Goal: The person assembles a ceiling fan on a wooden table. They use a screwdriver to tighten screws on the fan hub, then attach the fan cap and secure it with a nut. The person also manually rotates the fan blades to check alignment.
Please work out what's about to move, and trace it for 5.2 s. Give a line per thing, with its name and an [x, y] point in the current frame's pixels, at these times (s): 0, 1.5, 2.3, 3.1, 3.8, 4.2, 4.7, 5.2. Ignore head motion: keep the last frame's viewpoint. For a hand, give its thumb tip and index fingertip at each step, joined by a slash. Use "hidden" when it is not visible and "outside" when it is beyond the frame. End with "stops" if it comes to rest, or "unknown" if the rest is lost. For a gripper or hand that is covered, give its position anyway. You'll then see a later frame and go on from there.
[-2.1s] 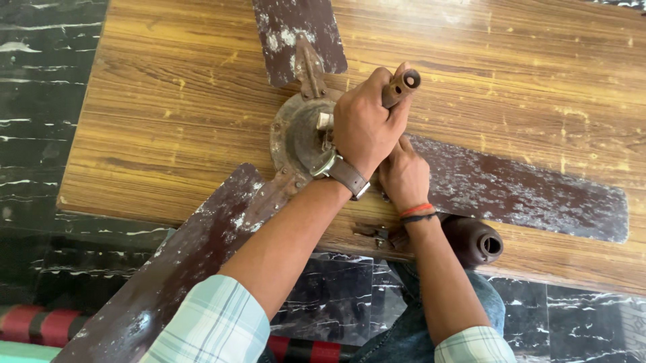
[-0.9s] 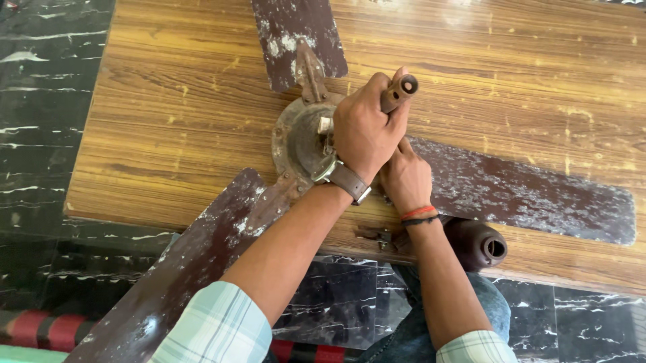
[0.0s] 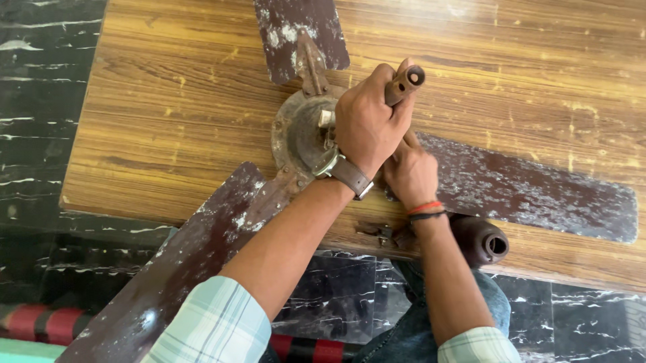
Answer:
right hand: [387, 155]/[389, 148] [408, 135]/[409, 119] [406, 129]/[414, 111] [406, 133]/[407, 111] [402, 131]/[417, 123] [399, 138]/[404, 126] [402, 138]/[402, 113] [403, 135]/[405, 113]

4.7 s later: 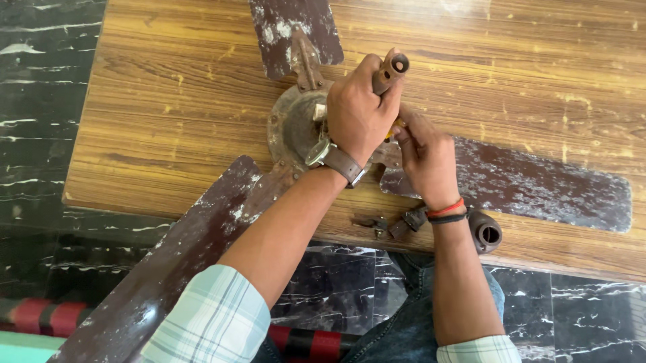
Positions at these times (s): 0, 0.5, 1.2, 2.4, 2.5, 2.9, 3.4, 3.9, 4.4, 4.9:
right hand: [395, 130]/[395, 104] [396, 125]/[397, 104] [399, 123]/[404, 109] [402, 121]/[412, 102] [400, 121]/[408, 99] [402, 117]/[411, 98] [399, 120]/[415, 114] [398, 121]/[408, 110] [399, 127]/[406, 112] [400, 124]/[402, 98]

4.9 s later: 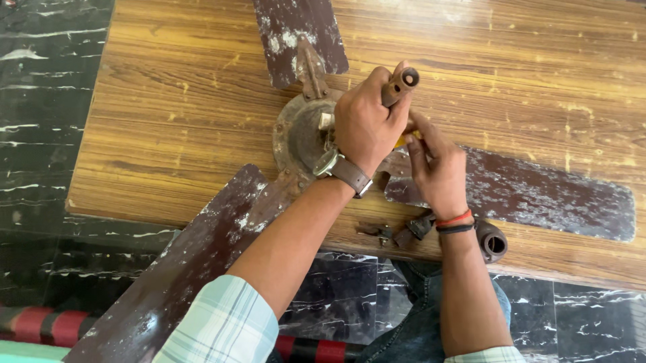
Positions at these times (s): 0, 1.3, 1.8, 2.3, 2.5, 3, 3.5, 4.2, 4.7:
three-blade brown ceiling fan: [321, 137] [323, 140] [312, 122] [316, 142] [322, 144] [327, 145] [333, 140] [328, 133] [328, 133]
yellow screwdriver: [405, 139] [403, 145] [420, 198] [421, 214] [428, 207] [446, 212] [450, 215] [395, 265] [339, 255]
left hand: [412, 84]/[393, 92] [406, 85]/[386, 90] [340, 161]/[311, 120] [278, 266]/[263, 229] [273, 259]/[271, 232] [265, 250]/[271, 229] [269, 245]/[273, 223] [319, 311]/[302, 268] [317, 288]/[324, 268]
right hand: [407, 136]/[410, 111] [412, 139]/[416, 130] [410, 198]/[413, 187] [411, 213]/[427, 185] [419, 205]/[423, 188] [430, 200]/[422, 208] [433, 204]/[429, 211] [436, 253]/[413, 256] [356, 250]/[343, 263]

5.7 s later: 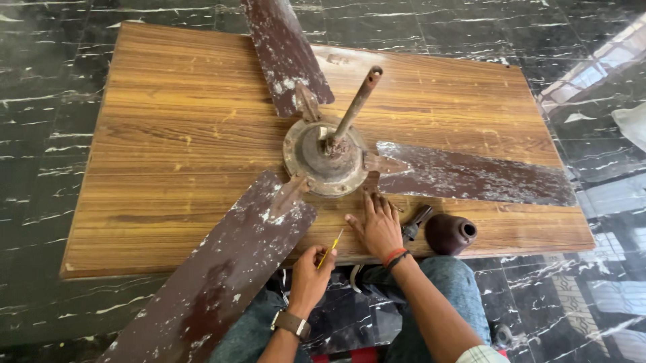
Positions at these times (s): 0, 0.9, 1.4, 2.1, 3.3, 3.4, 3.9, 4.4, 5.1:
yellow screwdriver: [330, 250] [325, 253] [325, 245] [325, 243] [326, 232] [328, 231] [316, 243] stops
brown ribbed sleeve tube: [415, 224] [415, 224] [422, 226] [424, 216] [399, 218] [395, 220] [372, 248] [371, 247] [454, 113]
left hand: [334, 251]/[329, 254] [333, 254]/[325, 253] [332, 254]/[323, 243] [326, 251]/[320, 240] [331, 253]/[315, 229] [339, 259]/[321, 232] [358, 272]/[348, 252] [362, 270]/[351, 256] [354, 257]/[344, 245]
right hand: [346, 216]/[368, 189] [394, 221]/[396, 210] [415, 224]/[430, 228] [417, 226]/[430, 221] [398, 234]/[394, 216] [393, 237]/[390, 219] [376, 248]/[364, 238] [370, 247]/[361, 239] [448, 120]/[465, 102]

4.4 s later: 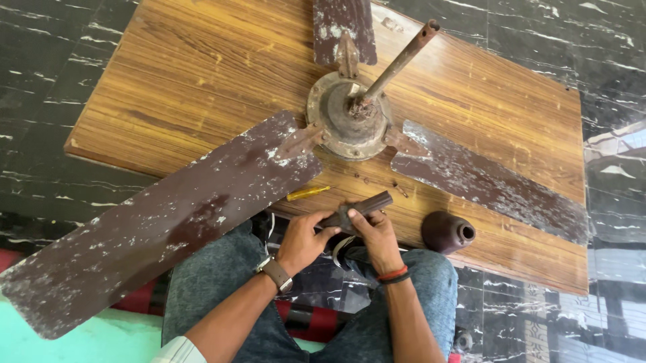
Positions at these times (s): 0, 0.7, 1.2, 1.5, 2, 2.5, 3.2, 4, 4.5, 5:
brown ribbed sleeve tube: [355, 211] [486, 90] [461, 4] outside outside [433, 2] [431, 25] [385, 76] [375, 79] [375, 79]
left hand: [339, 229]/[333, 214] [336, 215]/[331, 203] [330, 215]/[326, 203] [332, 214]/[328, 202] [333, 215]/[328, 203] [334, 215]/[329, 204] [336, 215]/[331, 203] [337, 214]/[331, 203] [331, 215]/[328, 206] [330, 219]/[325, 209]
right hand: [354, 213]/[349, 204] [477, 95]/[500, 85] [466, 9]/outside outside outside [446, 2]/outside [415, 41]/[455, 6] [375, 89]/[404, 62] [407, 175]/[428, 163] [446, 249]/[473, 242]

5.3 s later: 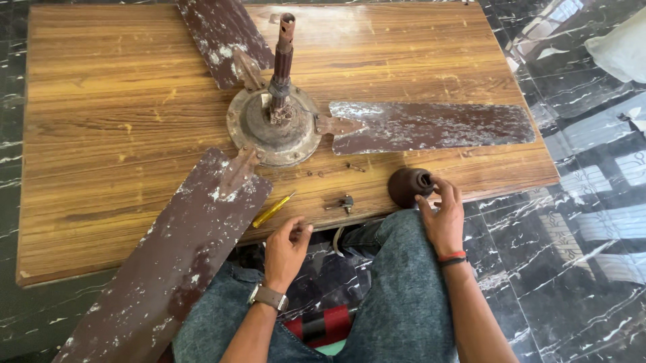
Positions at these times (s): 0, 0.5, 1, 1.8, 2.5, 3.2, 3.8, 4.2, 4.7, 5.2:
dark brown fan canopy cup: [411, 187] [403, 175] [298, 21] [261, 56] [269, 51] [268, 76] [264, 73] [270, 79] stops
right hand: [418, 197]/[433, 177] [420, 183]/[425, 172] [352, 31]/[355, 7] [295, 37]/[290, 12] [288, 41]/[298, 1] [281, 56]/[294, 39] [286, 61]/[297, 42] stops

